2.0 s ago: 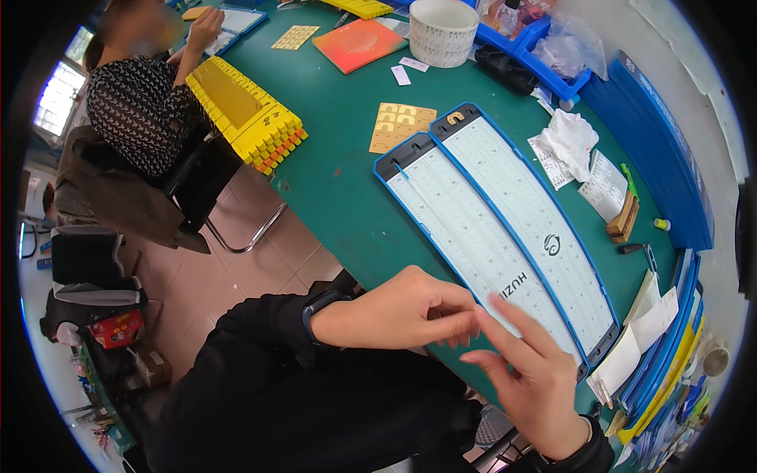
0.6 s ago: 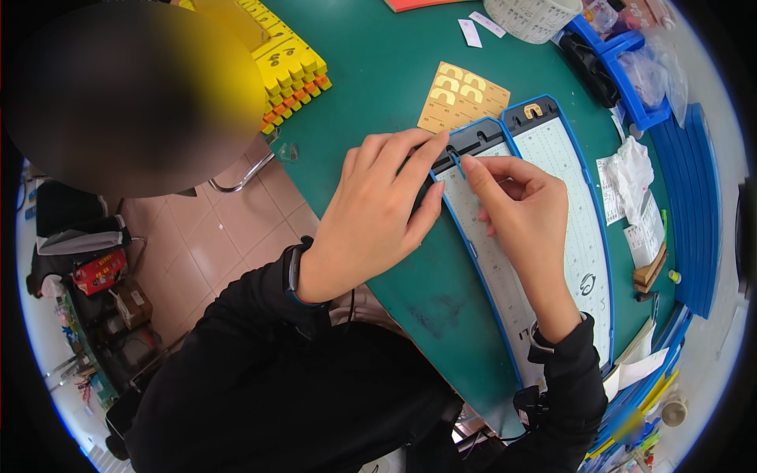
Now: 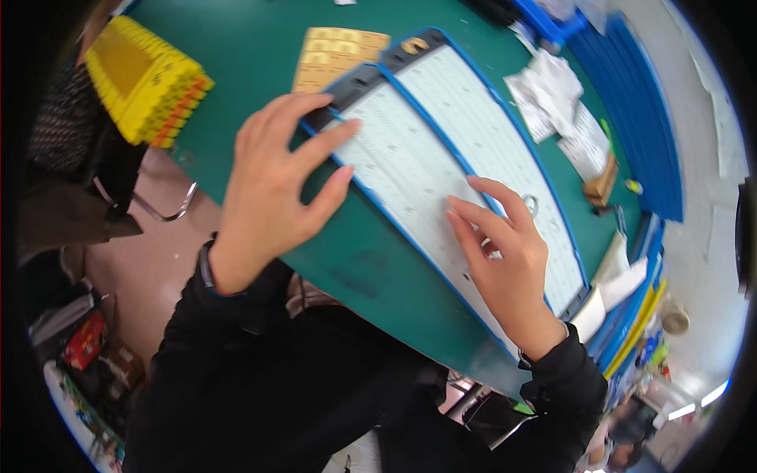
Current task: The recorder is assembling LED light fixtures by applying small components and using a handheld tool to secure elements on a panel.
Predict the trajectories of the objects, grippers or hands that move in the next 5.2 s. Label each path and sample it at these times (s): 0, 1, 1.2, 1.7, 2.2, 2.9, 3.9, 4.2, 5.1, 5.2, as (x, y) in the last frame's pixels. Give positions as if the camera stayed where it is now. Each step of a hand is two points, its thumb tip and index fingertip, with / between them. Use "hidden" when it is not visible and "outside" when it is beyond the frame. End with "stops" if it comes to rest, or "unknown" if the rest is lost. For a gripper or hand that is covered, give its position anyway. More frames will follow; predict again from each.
black-handled pliers: hidden hidden hidden hidden hidden hidden (561, 372) (559, 370) (566, 341) (563, 335)
fishing hook with thin line: hidden (510, 256) (510, 267) (538, 273) (564, 313) hidden (521, 308) stops
left hand: (329, 171)/(353, 126) (354, 181)/(367, 131) unknown
right hand: (461, 221)/(464, 208) (513, 261)/(522, 263) (517, 273)/(522, 274) (542, 279)/(551, 278) (564, 308)/(572, 308) (579, 253)/(584, 249) (561, 367)/(580, 350) (542, 377)/(574, 356) (598, 350)/(592, 332) (597, 346)/(587, 331)

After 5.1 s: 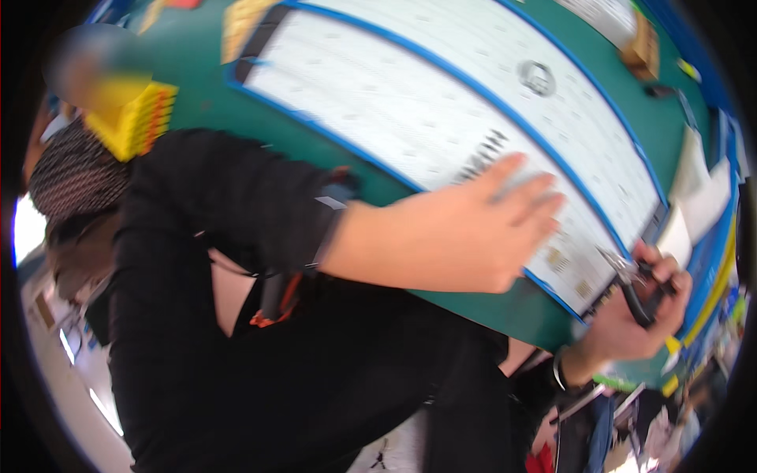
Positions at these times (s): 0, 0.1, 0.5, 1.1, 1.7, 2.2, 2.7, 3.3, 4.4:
black-handled pliers: (636, 284) (630, 275) (622, 276) (622, 283) (637, 278) (627, 289) (633, 288) (612, 277) (608, 300)
fishing hook with thin line: (554, 232) (554, 232) (554, 232) (554, 232) (554, 232) (554, 232) (554, 232) (552, 234) (567, 256)
left hand: (503, 262)/(544, 216) (490, 263)/(535, 212) (484, 259)/(535, 215) (453, 248)/(514, 216) (453, 236)/(523, 212) (449, 213)/(515, 207) (451, 223)/(520, 202) (473, 260)/(525, 217) (472, 255)/(521, 217)
right hand: (680, 300)/(672, 270) (679, 293)/(664, 268) (678, 295)/(660, 273) (672, 299)/(663, 271) (688, 296)/(684, 262) (667, 318)/(669, 277) (666, 318)/(671, 275) (670, 284)/(648, 271) (669, 303)/(648, 301)

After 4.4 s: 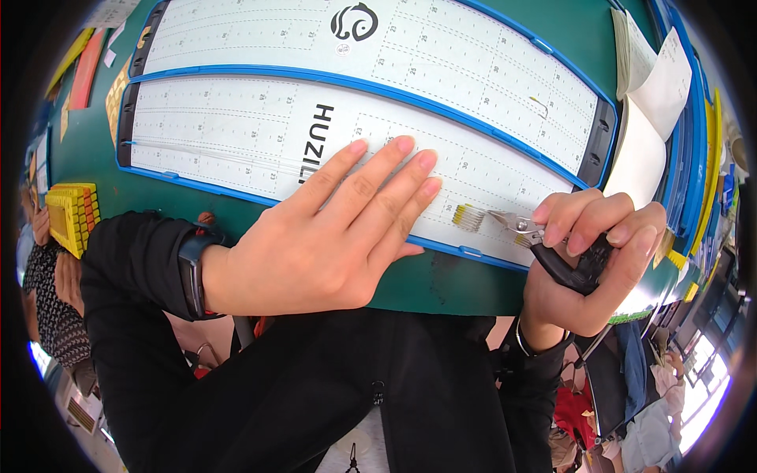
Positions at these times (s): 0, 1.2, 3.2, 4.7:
black-handled pliers: (558, 251) (564, 251) (584, 230) hidden
left hand: (386, 237)/(420, 179) (399, 236)/(431, 182) (369, 281)/(419, 212) unknown
right hand: (652, 233)/(621, 237) (657, 235)/(624, 236) (632, 211)/(603, 200) (616, 242)/(618, 233)

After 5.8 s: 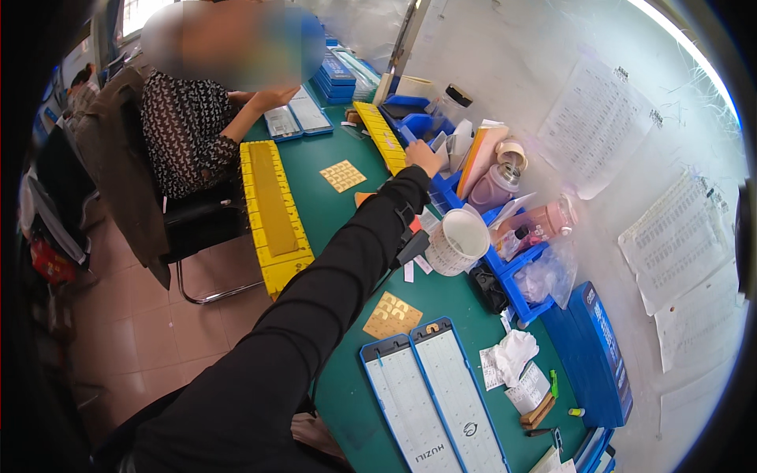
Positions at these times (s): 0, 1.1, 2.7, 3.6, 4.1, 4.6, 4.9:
left hand: (435, 151)/(420, 138) (441, 138)/(441, 132) outside (256, 163)/(297, 178) (262, 95)/(278, 96) outside outside

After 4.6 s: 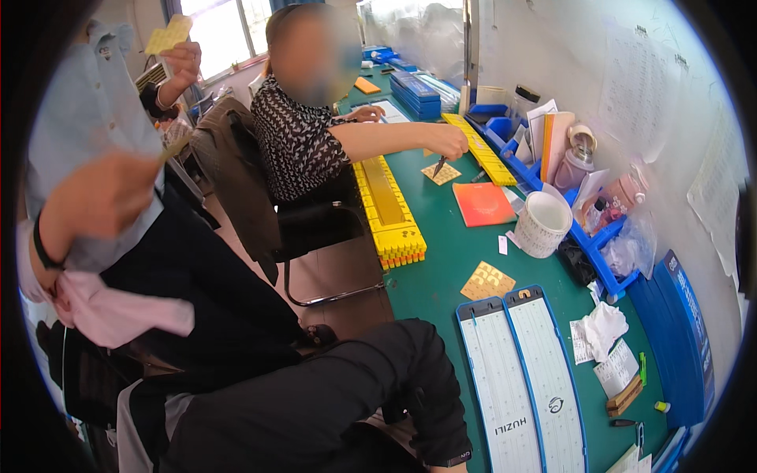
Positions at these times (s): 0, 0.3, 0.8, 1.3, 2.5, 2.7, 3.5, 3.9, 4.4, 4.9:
tan sheet of gold U-shaped stickers: (487, 283) (487, 283) (487, 283) (487, 283) (516, 203) (507, 131) (497, 266) (497, 260) stops
left hand: outside outside outside outside (501, 201)/(501, 199) (487, 142)/(501, 144) (502, 266)/(499, 231) (535, 410)/(571, 373) outside outside

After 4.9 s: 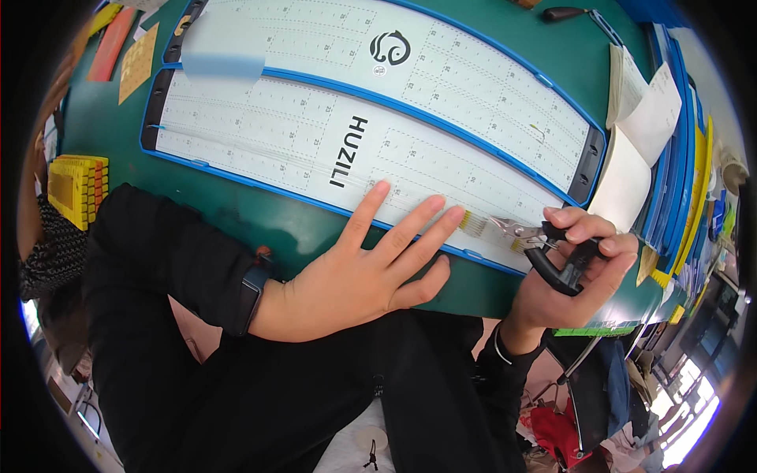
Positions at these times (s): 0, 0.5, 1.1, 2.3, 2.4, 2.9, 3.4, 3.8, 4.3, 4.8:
left hand: (407, 289)/(431, 257) (431, 286)/(447, 265) (418, 304)/(470, 251) (411, 288)/(442, 254) (412, 287)/(442, 255) (413, 284)/(441, 255) (414, 287)/(442, 255) (413, 284)/(443, 255) (415, 281)/(443, 255) (399, 316)/(432, 236)
right hand: (629, 260)/(601, 238) (612, 262)/(598, 242) (632, 247)/(600, 229) (632, 258)/(600, 245) (632, 258)/(600, 243) (631, 258)/(600, 244) (633, 260)/(603, 251) (632, 258)/(601, 251) (631, 258)/(600, 249) (587, 152)/(590, 141)

